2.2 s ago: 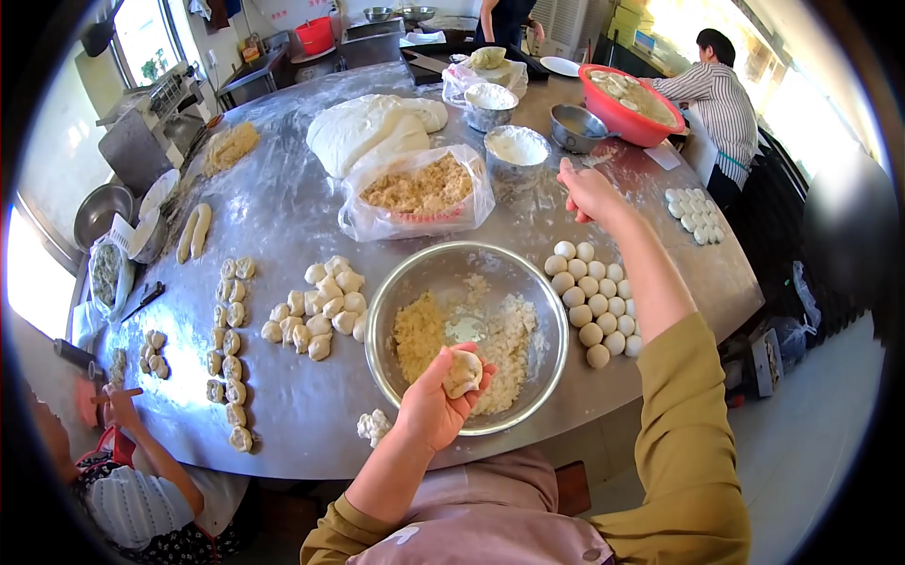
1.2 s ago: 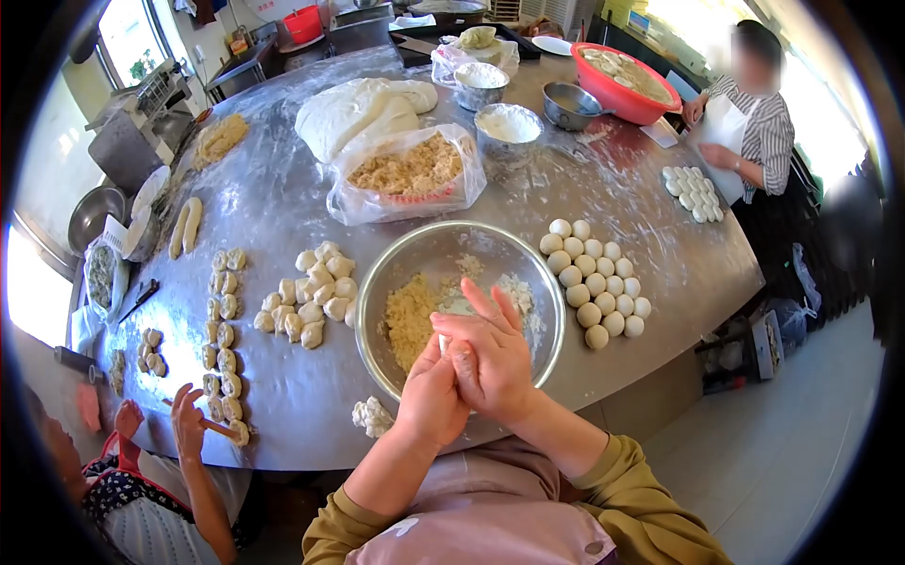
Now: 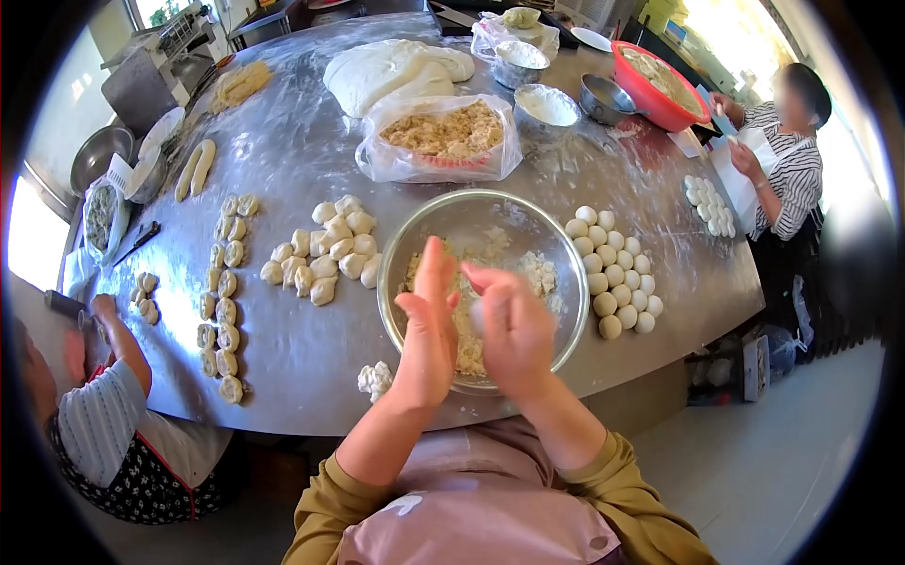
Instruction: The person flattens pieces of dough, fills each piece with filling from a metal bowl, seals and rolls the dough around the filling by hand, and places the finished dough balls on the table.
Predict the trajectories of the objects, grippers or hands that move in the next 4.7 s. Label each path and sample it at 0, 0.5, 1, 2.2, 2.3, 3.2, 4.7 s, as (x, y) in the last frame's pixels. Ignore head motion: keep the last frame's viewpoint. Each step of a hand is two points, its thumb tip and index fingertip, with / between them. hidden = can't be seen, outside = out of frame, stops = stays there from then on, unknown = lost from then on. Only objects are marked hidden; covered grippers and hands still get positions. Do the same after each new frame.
filled white dough ball: hidden hidden (461, 315) (453, 341) (458, 357) (433, 354) (306, 425)
left hand: (399, 299)/(444, 246) (438, 274)/(467, 283) (372, 292)/(458, 255) (443, 334)/(479, 283) (436, 377)/(478, 308) (437, 356)/(472, 333) (248, 385)/(288, 419)
right hand: (474, 296)/(464, 278) (535, 308)/(496, 228) (479, 307)/(445, 299) (489, 334)/(437, 327) (475, 350)/(438, 317) (472, 364)/(435, 322) (368, 411)/(365, 376)

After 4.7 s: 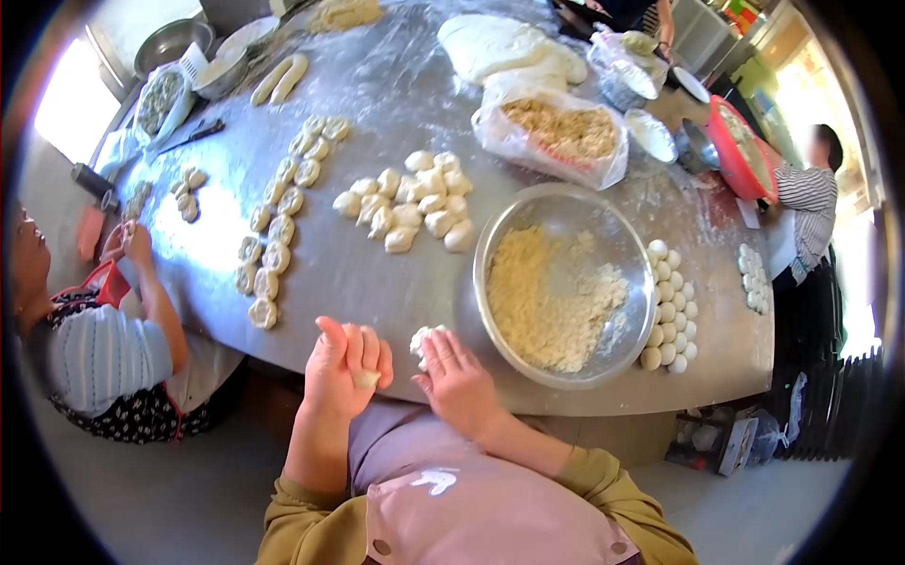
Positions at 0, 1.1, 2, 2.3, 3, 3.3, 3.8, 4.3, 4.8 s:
filled white dough ball: (365, 377) (688, 304) (686, 270) stops
white dough piece: (346, 205) (346, 205) (346, 205) (346, 205) (371, 285) (385, 297) (388, 311) (390, 327) (533, 317)
left hand: (317, 318)/(349, 366) (550, 298)/(580, 266) (432, 268)/(465, 269) (351, 245)/(365, 242) (372, 297)/(363, 269) (392, 283)/(381, 254) (413, 306)/(386, 263) (393, 317)/(392, 311) (540, 302)/(551, 297)
right hand: (420, 375)/(430, 339) (715, 300)/(685, 285) (723, 251)/(710, 261) (708, 259)/(708, 259) (616, 300)/(614, 290) (613, 297)/(612, 287) (541, 269)/(550, 236) (516, 340)/(521, 301) (516, 329)/(509, 314)

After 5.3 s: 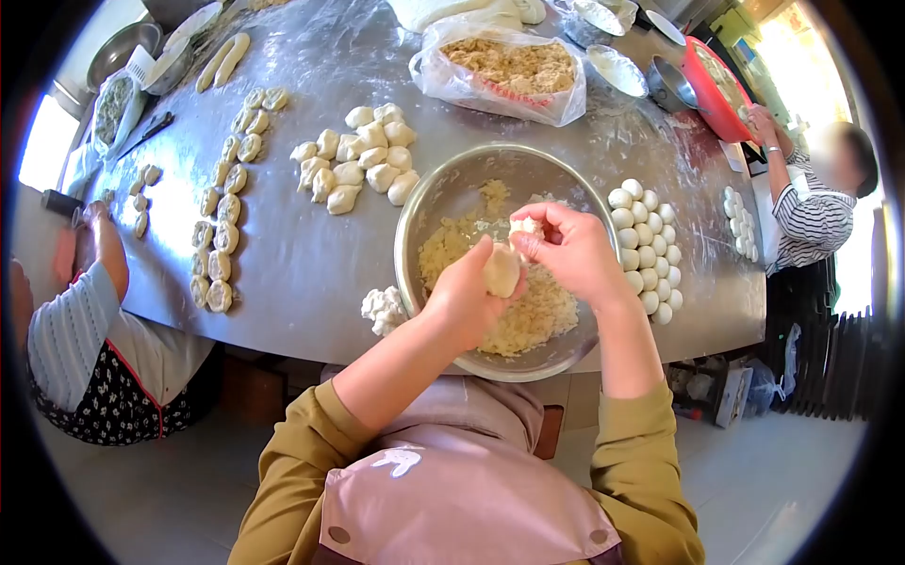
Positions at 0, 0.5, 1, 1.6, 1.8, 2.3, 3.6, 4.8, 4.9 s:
white dough piece: (499, 270) (487, 242) (489, 251) (509, 257) (524, 273) (529, 258) hidden (303, 328) (283, 326)
left hand: (483, 239)/(507, 241) (486, 232)/(503, 225) (482, 230)/(496, 222) (497, 221)/(528, 222) (515, 249)/(538, 239) (533, 260)/(549, 241) (532, 349)/(561, 252) (323, 327)/(332, 293) (263, 289)/(279, 270)
right hand: (518, 239)/(516, 222) (506, 253)/(500, 227) (520, 252)/(525, 226) (499, 292)/(536, 212) (493, 290)/(520, 231) (545, 252)/(536, 237) (506, 277)/(544, 190) (397, 285)/(385, 274) (347, 328)/(330, 319)

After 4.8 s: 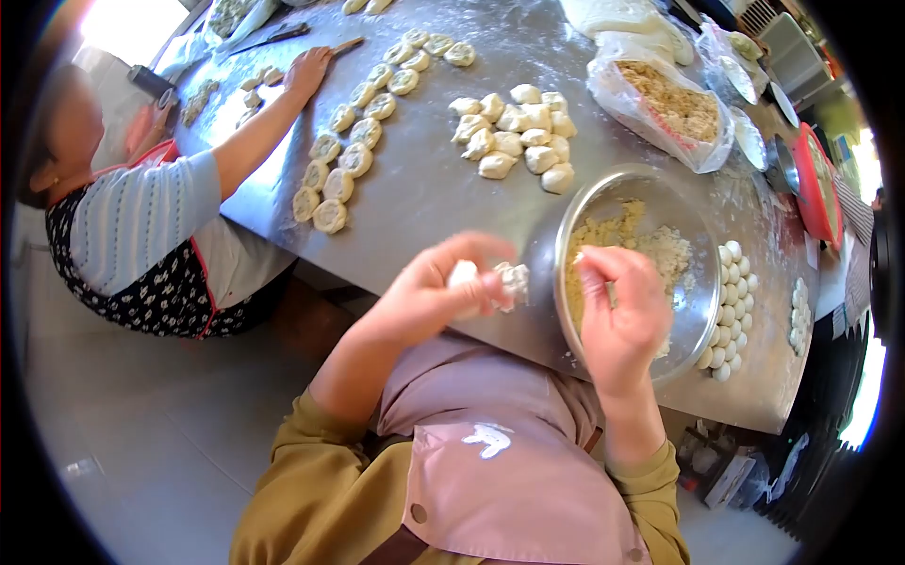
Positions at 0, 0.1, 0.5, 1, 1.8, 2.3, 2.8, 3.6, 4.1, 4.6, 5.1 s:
white dough piece: (462, 278) (433, 269) (434, 279) (556, 301) (763, 310) (757, 298) stops
white dough piece: (470, 129) (470, 129) (470, 129) (470, 129) (470, 129) (470, 129) (470, 129) (473, 134) (468, 167) (463, 204) (458, 243)
left hand: (498, 284)/(510, 253) (438, 225)/(452, 211) (385, 197)/(411, 258) (568, 259)/(598, 272) (590, 247)/(602, 239) (552, 224)/(565, 215) (480, 166)/(485, 128) (474, 161)/(487, 131) (443, 246)/(459, 225) (472, 243)/(470, 210) (474, 254)/(461, 221)
right hand: (587, 268)/(592, 255) (517, 292)/(514, 279) (476, 318)/(493, 270) (568, 300)/(578, 262) (774, 299)/(769, 312) (780, 288)/(774, 294) (652, 357)/(653, 339) (610, 336)/(627, 324) (609, 339)/(626, 330) (608, 334)/(626, 324) (677, 277)/(694, 253)

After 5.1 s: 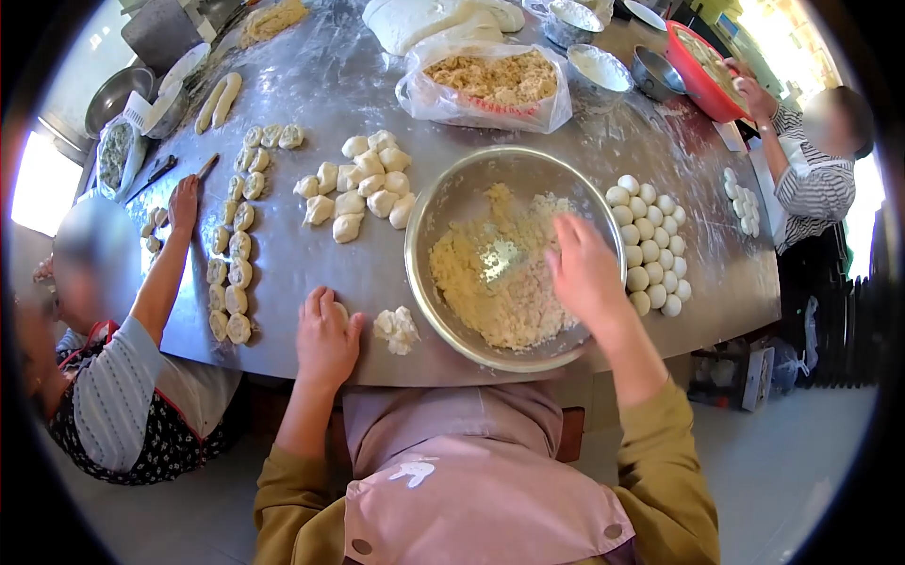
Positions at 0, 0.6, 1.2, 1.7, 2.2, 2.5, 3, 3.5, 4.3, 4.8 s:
white dough piece: (339, 312) (434, 309) (492, 270) (492, 275) (503, 278) (492, 273) hidden hidden (511, 276) (513, 271)
left hand: (354, 317)/(331, 294) (431, 292)/(448, 275) (490, 252)/(502, 240) (492, 256)/(503, 244) (507, 261)/(516, 251) (500, 257)/(507, 247) (481, 248)/(514, 250) (495, 256)/(524, 254) (512, 260)/(524, 249) (496, 245)/(520, 245)
right hand: (551, 252)/(560, 220) (520, 287)/(521, 279) (515, 348)/(515, 337) (566, 311)/(559, 301) (544, 335)/(542, 327) (543, 329)/(537, 312) (513, 284)/(510, 272) (523, 282)/(525, 260) (537, 278)/(536, 265) (546, 281)/(554, 262)

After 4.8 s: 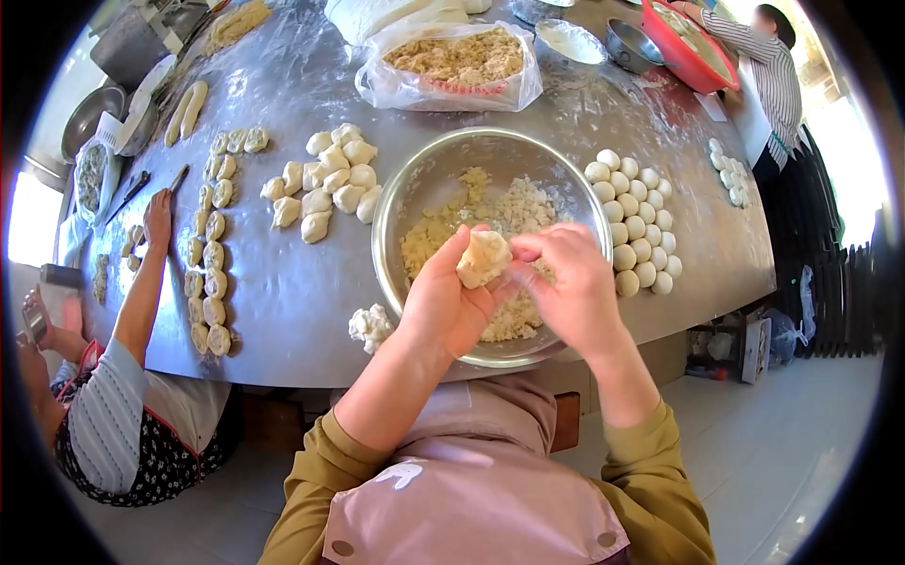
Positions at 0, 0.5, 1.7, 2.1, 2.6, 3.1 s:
white dough piece: (484, 258) (492, 265) (508, 263) (509, 247) (510, 276) hidden
left hand: (463, 232)/(488, 229) (488, 250)/(501, 236) (497, 238)/(531, 223) (513, 242)/(522, 212) (488, 273)/(528, 220) (458, 246)/(510, 212)
right hand: (518, 267)/(525, 246) (513, 276)/(509, 259) (527, 238)/(504, 229) (536, 227)/(520, 212) (541, 233)/(480, 224) (524, 211)/(512, 156)

